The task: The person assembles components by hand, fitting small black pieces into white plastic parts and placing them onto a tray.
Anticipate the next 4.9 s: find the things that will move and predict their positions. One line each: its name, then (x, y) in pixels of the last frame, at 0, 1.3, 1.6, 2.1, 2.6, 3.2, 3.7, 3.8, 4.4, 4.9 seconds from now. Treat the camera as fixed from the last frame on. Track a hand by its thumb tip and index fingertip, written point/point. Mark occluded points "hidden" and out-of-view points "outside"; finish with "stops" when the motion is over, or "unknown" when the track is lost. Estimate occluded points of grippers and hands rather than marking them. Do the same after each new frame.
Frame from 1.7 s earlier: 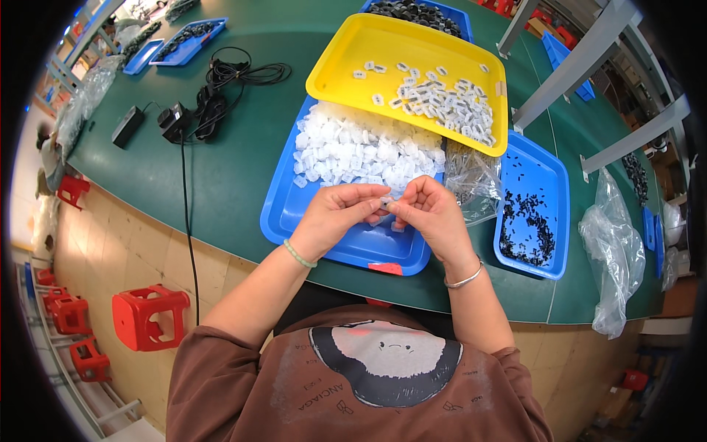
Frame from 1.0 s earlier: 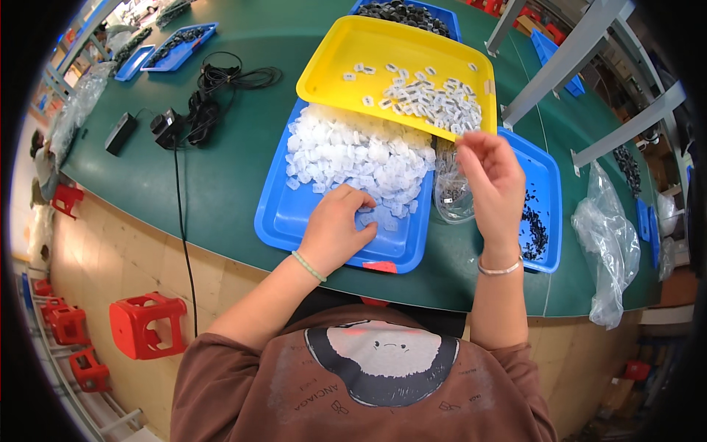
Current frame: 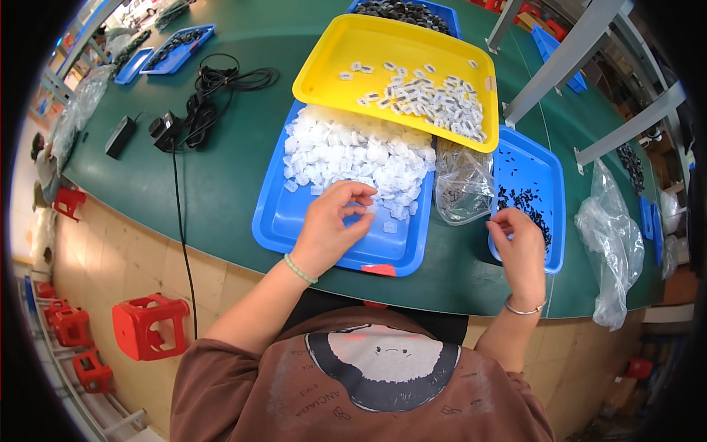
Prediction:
small black insert piece: hidden (389, 192) (380, 195) (379, 199) (375, 198) (377, 205) (373, 202) (372, 201) stops
left hand: (371, 216)/(375, 194) (364, 195)/(370, 188) (363, 192)/(366, 188) (361, 192)/(365, 190) (364, 199)/(367, 196) (373, 209)/(374, 204) (374, 213)/(371, 209) (374, 212)/(372, 206) (365, 202)/(364, 192) (366, 202)/(367, 190)
right hand: (493, 229)/(499, 222) (388, 202)/(388, 195) (387, 205)/(383, 193) (385, 205)/(385, 200) (380, 204)/(381, 193) (385, 209)/(386, 200) (377, 213)/(383, 210) (380, 212)/(385, 208) (448, 204)/(448, 196) (443, 208)/(445, 202)

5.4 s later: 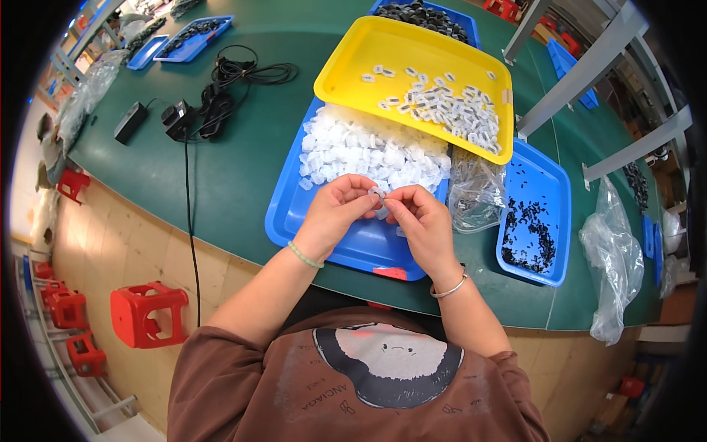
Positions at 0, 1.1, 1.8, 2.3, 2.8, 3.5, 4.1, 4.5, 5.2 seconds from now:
small black insert piece: hidden hidden hidden hidden hidden hidden hidden (523, 233) (395, 207)
left hand: (375, 196)/(375, 187) (377, 196)/(382, 186) (375, 195)/(388, 192) (379, 200)/(390, 194) (379, 218)/(383, 207) (382, 212)/(389, 199) (381, 215)/(389, 202) (382, 214)/(389, 201) (390, 216)/(395, 200)
right hand: (388, 204)/(388, 201) (392, 199)/(393, 194) (391, 204)/(395, 200) (396, 203)/(399, 203) (472, 160)/(476, 142) (517, 243)/(520, 238) (516, 242)/(518, 241) (526, 236)/(527, 239) (402, 215)/(408, 209)

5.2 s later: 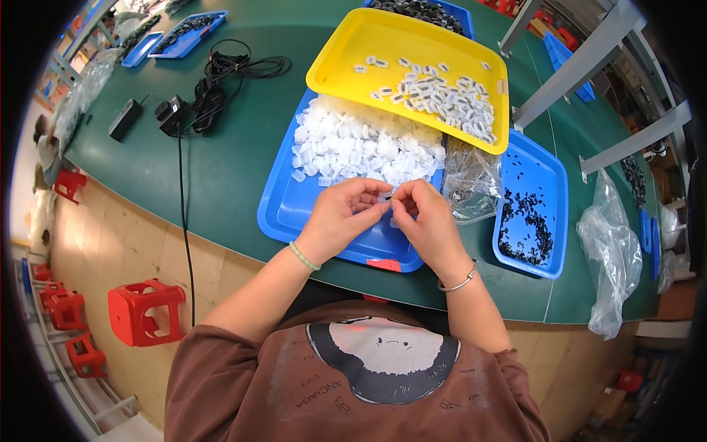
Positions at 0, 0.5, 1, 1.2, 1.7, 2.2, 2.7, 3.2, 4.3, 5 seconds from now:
small white plastic part: (384, 197) (381, 196) (385, 201) (386, 201) (384, 198) (379, 198) (381, 195) (382, 196) (380, 198) (367, 182)
small black insert piece: (388, 198) (385, 196) (386, 200) (387, 201) (384, 199) (381, 199) (382, 196) hidden hidden (367, 182)
left hand: (383, 207)/(388, 191) (378, 201)/(382, 190) (379, 201)/(386, 196) (380, 201)/(387, 196) (380, 204)/(387, 196) (375, 202)/(382, 194) (376, 199)/(381, 189) (375, 202)/(380, 190) (377, 202)/(378, 191) (366, 187)/(367, 175)
right hand: (396, 206)/(401, 200) (393, 205)/(396, 195) (396, 209)/(399, 202) (395, 208)/(398, 203) (394, 211)/(395, 203) (392, 209)/(393, 201) (391, 208)/(394, 202) (391, 200)/(394, 193) (384, 207)/(393, 200) (435, 237)/(435, 226)

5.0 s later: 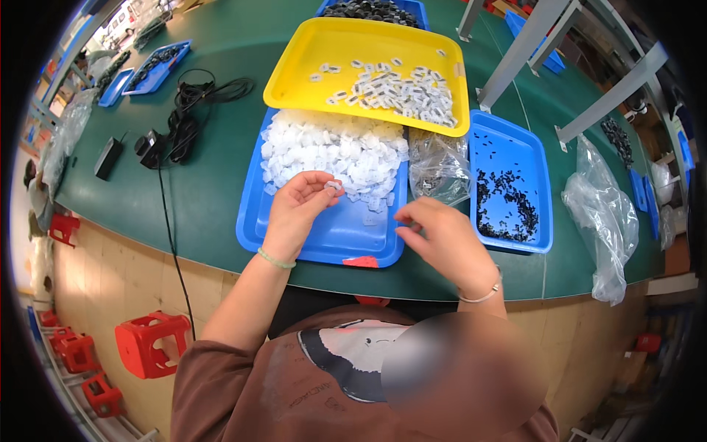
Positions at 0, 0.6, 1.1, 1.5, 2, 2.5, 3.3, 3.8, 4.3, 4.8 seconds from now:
small white plastic part: (334, 186) (341, 193) (343, 192) (342, 190) (344, 191) (345, 192) stops
small black insert piece: (334, 186) (341, 193) (343, 192) (341, 190) (342, 191) (344, 192) stops
thin metal pin: hidden hidden (429, 186) (360, 184) (356, 192) (354, 193) (351, 196) hidden hidden hidden
left hand: (332, 190)/(332, 179) (337, 196)/(338, 186) (340, 198)/(342, 186) (339, 196)/(341, 184) (339, 196)/(340, 183) (341, 198)/(342, 185) stops
right hand: (408, 229)/(406, 218) (425, 196)/(424, 184) (435, 192)/(436, 186) (373, 191)/(370, 178) (366, 194)/(361, 183) (364, 201)/(357, 191) (363, 198)/(360, 193) (359, 195)/(363, 195) stops

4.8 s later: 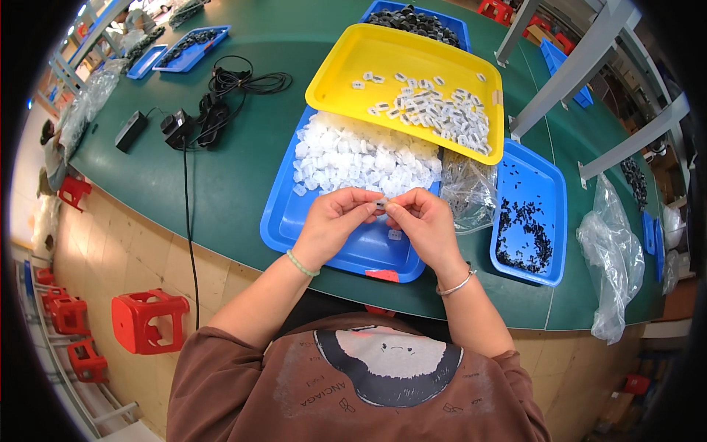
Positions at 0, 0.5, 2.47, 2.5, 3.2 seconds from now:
small white plastic part: (380, 204) (383, 204) (365, 200) (365, 200) (424, 155)
left hand: (370, 206)/(378, 196) (371, 206)/(378, 196) (355, 203)/(359, 191) (355, 202)/(359, 191) (367, 206)/(369, 190)
right hand: (389, 206)/(392, 207) (394, 204)/(392, 205) (376, 210)/(379, 206) (376, 209)/(379, 205) (431, 164)/(433, 160)

